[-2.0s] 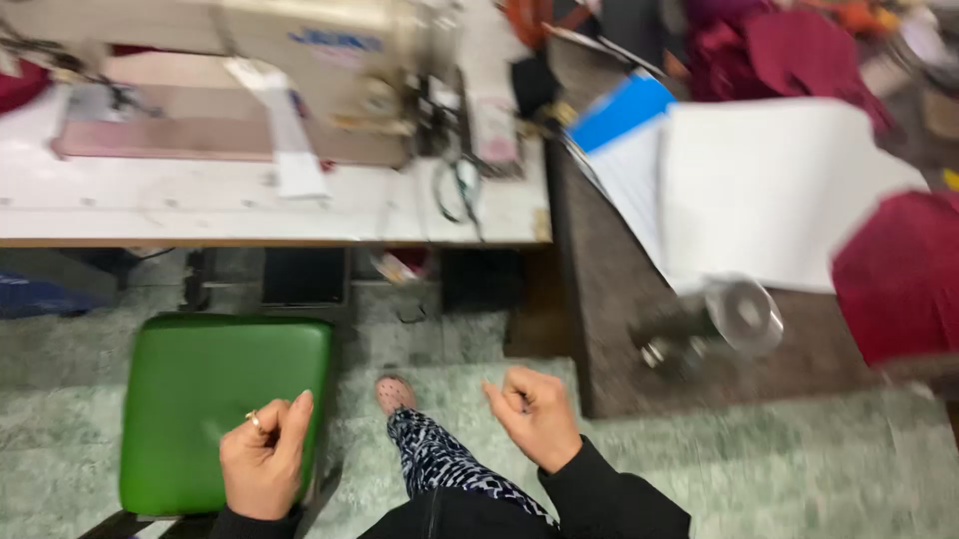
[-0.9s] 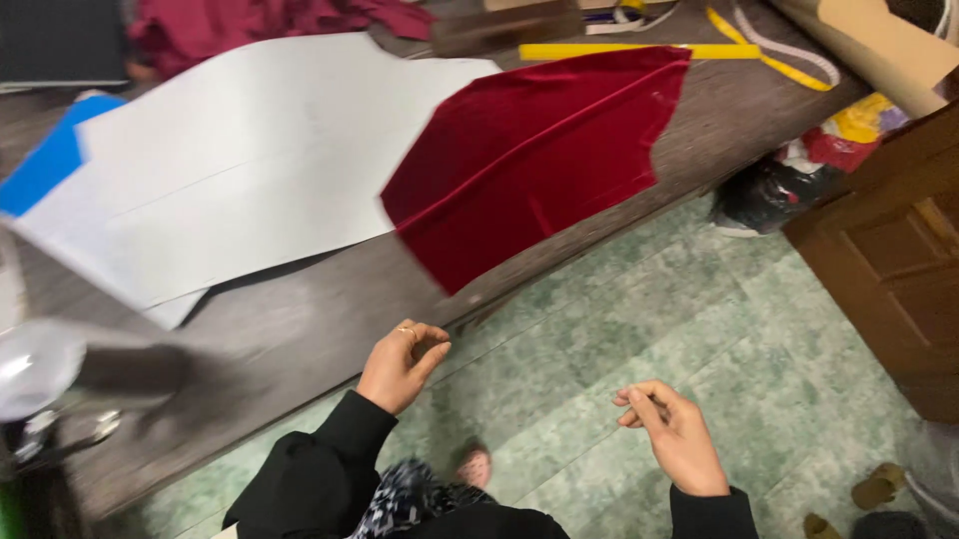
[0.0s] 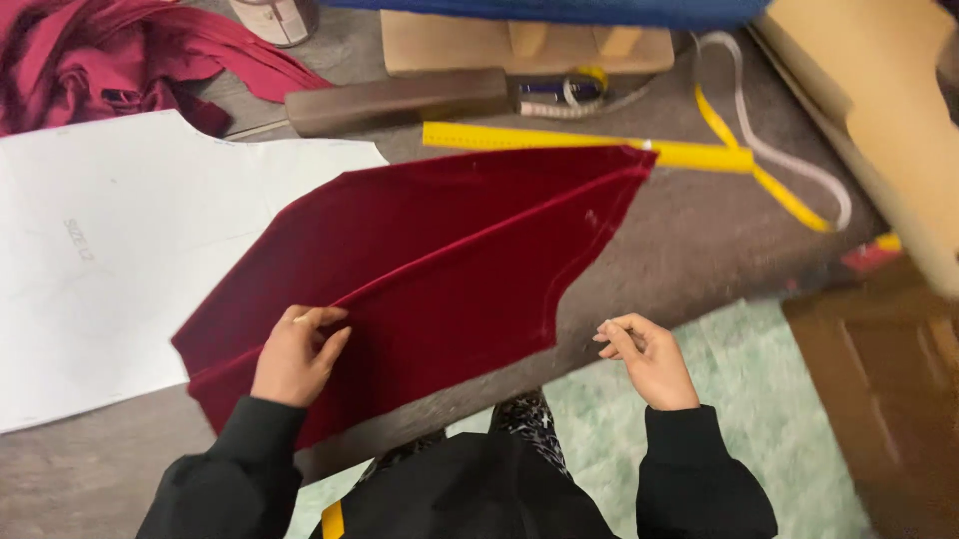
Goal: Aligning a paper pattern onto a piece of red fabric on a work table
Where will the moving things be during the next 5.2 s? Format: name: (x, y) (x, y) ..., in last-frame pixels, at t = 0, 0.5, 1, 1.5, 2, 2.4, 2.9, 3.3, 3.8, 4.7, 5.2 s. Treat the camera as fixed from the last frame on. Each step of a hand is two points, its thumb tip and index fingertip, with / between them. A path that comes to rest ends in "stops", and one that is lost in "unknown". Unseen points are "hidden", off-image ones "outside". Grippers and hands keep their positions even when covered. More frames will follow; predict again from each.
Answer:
red velvet sleeve piece: (412, 277) (412, 277) (412, 277) (412, 277) (412, 277) (412, 277) (412, 277) (414, 286) (412, 295) (429, 287) (419, 294)
yellow ruler: (587, 144) (587, 144) (590, 145) (600, 135) (602, 128) (602, 128) (609, 129) (616, 126) stops
left hand: (347, 333)/(344, 316) (424, 345)/(408, 325) (426, 351)/(409, 332) (415, 354)/(400, 335) (413, 324)/(401, 305) (397, 355)/(383, 341) (418, 353)/(394, 338) (428, 356)/(396, 338) (414, 374)/(390, 345) stops
right hand: (611, 326)/(600, 332) (659, 220)/(658, 228) (674, 165)/(674, 139) (680, 146)/(685, 127) (827, 89)/(829, 84) (825, 105)/(836, 94) (742, 128)/(739, 123) (690, 147)/(687, 138) (680, 154)/(676, 151) (655, 172)/(661, 174) (649, 174)/(655, 173)

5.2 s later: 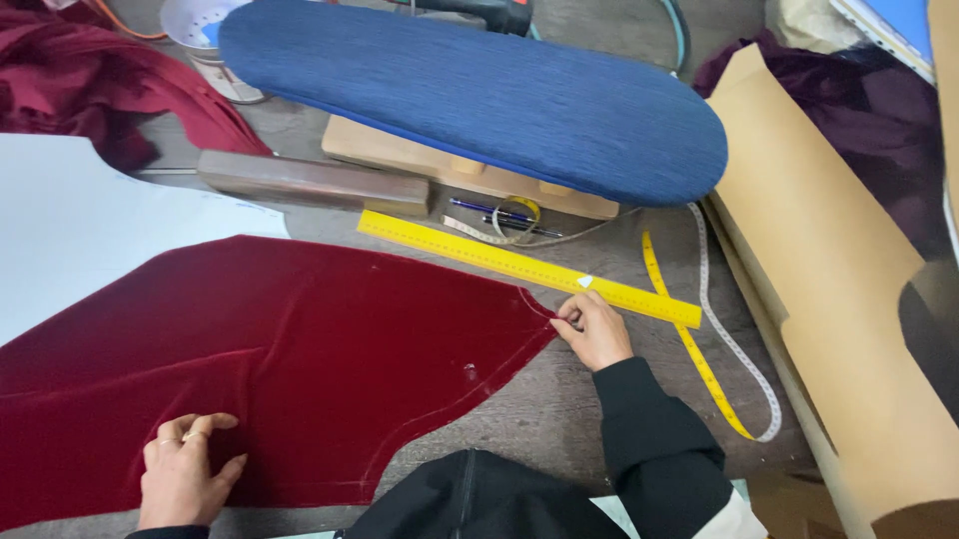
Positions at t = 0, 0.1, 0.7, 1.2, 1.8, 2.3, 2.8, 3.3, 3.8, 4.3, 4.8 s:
red velvet sleeve piece: (270, 377) (269, 376) (285, 388) (305, 384) (321, 381) (321, 381) (321, 381) (321, 381) (264, 384) (280, 383) (280, 386)
yellow ruler: (527, 268) (527, 268) (527, 268) (534, 274) (550, 261) (550, 261) (550, 261) (550, 261) (550, 261) (528, 251) (532, 255)
white paper pattern: (90, 225) (90, 225) (90, 225) (90, 225) outside outside outside outside stops
left hand: (243, 461)/(230, 422) (244, 461)/(230, 422) (252, 469)/(249, 448) (275, 454)/(269, 447) outside outside outside (130, 295)/(113, 245) (37, 289)/(52, 260) (114, 286)/(109, 258) (209, 259)/(208, 238)
right hand: (554, 322)/(561, 322) (556, 324)/(562, 326) (584, 355)/(592, 357) (565, 296)/(573, 276) (556, 329)/(551, 323) (496, 373)/(493, 372) (471, 395)/(469, 392) (471, 406)/(469, 402) (463, 291)/(459, 288) (384, 232)/(378, 214) (428, 260)/(424, 232)

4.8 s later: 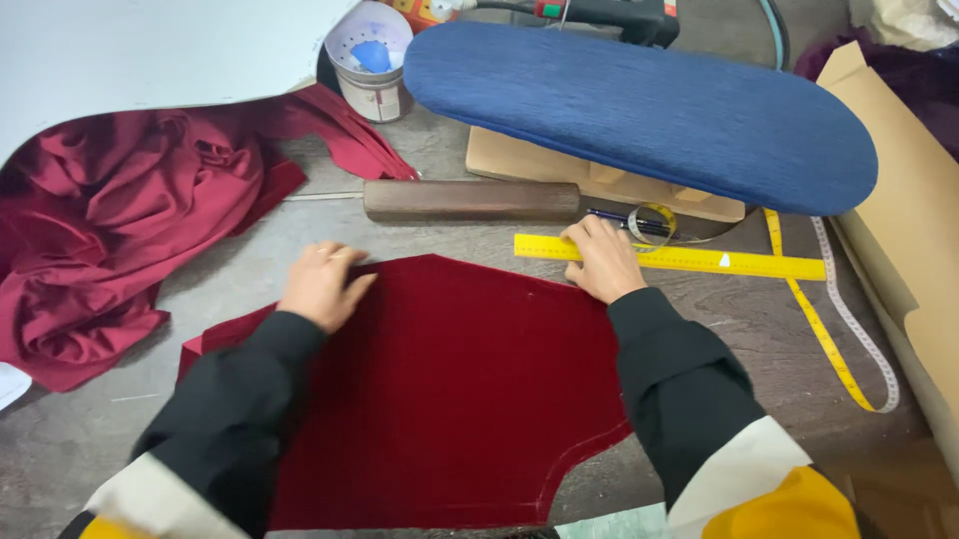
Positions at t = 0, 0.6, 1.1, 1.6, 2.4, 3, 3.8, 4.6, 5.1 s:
red velvet sleeve piece: (435, 397) (446, 399) (450, 379) (427, 394) (406, 405) (394, 407) (427, 388) outside outside
yellow ruler: (670, 258) (694, 234) stops
left hand: (369, 280)/(364, 259) (439, 301)/(439, 294) (331, 295)/(337, 287) (279, 391)/(276, 347) (208, 405)/(210, 352) (190, 416)/(187, 369) (209, 424)/(202, 378) (214, 430)/(216, 376) (248, 403)/(247, 362)
right hand: (572, 268)/(566, 240) (457, 308)/(438, 262) (554, 291)/(546, 272) (558, 351)/(557, 341) (632, 300)/(640, 295) (636, 343)/(628, 331) (657, 302)/(658, 296) (675, 369)/(669, 364) (744, 405)/(740, 400)

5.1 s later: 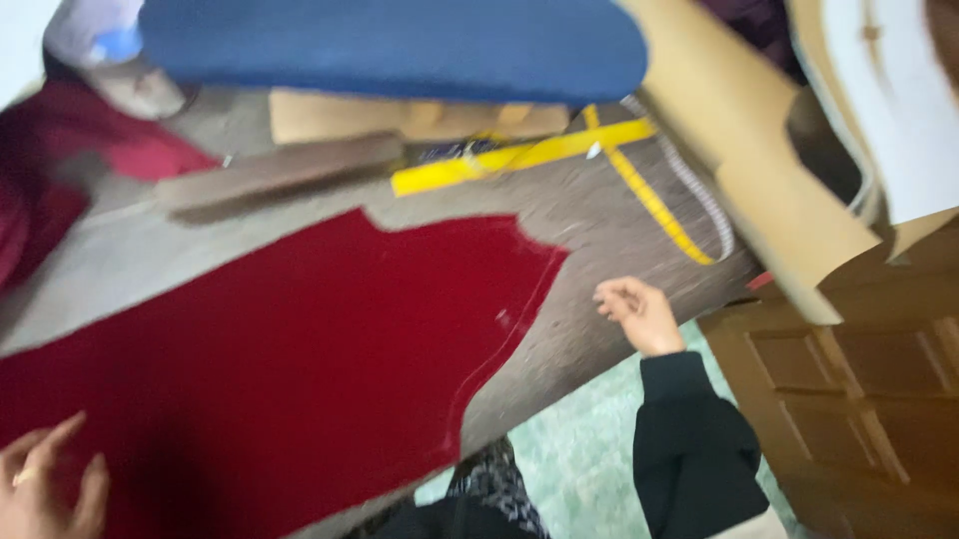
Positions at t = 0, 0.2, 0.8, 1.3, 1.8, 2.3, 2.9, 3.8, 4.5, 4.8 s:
brown paper sleeve pattern: (749, 127) (749, 127) (749, 127) (749, 127) (736, 99) outside (720, 31) (506, 215) (534, 63) (475, 124)
left hand: (96, 460)/(76, 417) (186, 414)/(185, 379) (492, 289)/(495, 266) (600, 255)/(598, 229) (596, 267)/(591, 244) (822, 112)/(776, 84) (649, 79)/(644, 21) unknown
right hand: (603, 296)/(600, 293) (654, 267)/(647, 270) (832, 211)/(821, 211) (797, 194)/(803, 180) (766, 150)/(799, 153) outside (851, 207)/(797, 193) (735, 152)/(743, 126) outside (534, 96)/(516, 44)

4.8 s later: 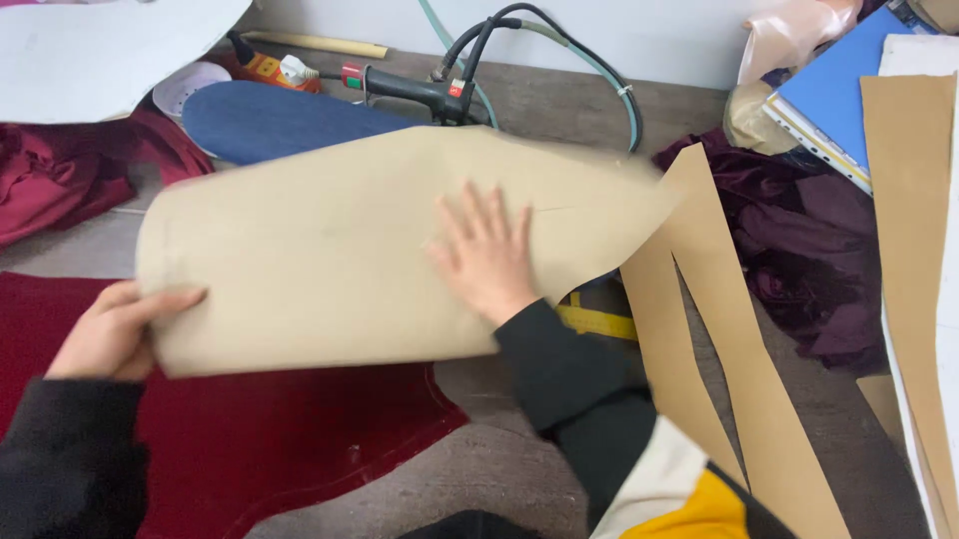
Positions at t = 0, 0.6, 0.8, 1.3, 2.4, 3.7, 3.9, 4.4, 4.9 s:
brown paper sleeve pattern: (390, 247) (368, 253) (370, 283) (359, 293) (421, 263) (171, 390) (183, 387) (194, 395) (193, 391)
left hand: (198, 298)/(213, 281) (172, 261)/(180, 240) (165, 300)/(182, 281) (173, 244)/(179, 211) (204, 246)/(213, 205) outside outside outside outside
right hand: (429, 245)/(441, 193) (401, 222)/(424, 173) (372, 216)/(388, 158) (390, 250)/(402, 189) (629, 244)/(661, 224) (384, 420)/(399, 394) (383, 424)/(399, 402) (380, 434)/(400, 412) (376, 427)/(397, 404)

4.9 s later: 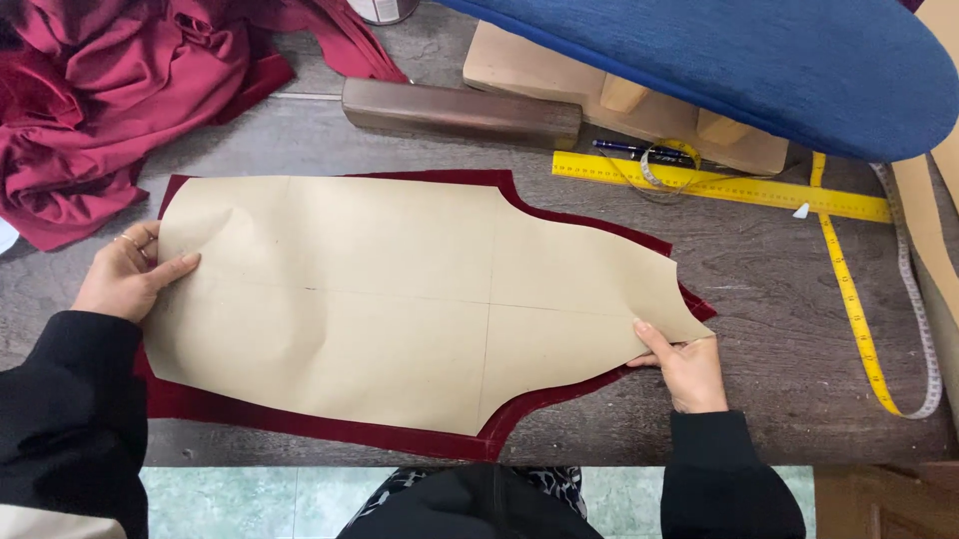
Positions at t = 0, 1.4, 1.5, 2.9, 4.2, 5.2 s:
left hand: (194, 258)/(185, 231) (209, 264)/(200, 240) (210, 264)/(200, 239) (212, 276)/(193, 253) (213, 271)/(180, 239) (217, 275)/(200, 246)
right hand: (638, 326)/(647, 302) (643, 323)/(644, 315) (642, 323)/(643, 315) (643, 321)/(652, 332) stops

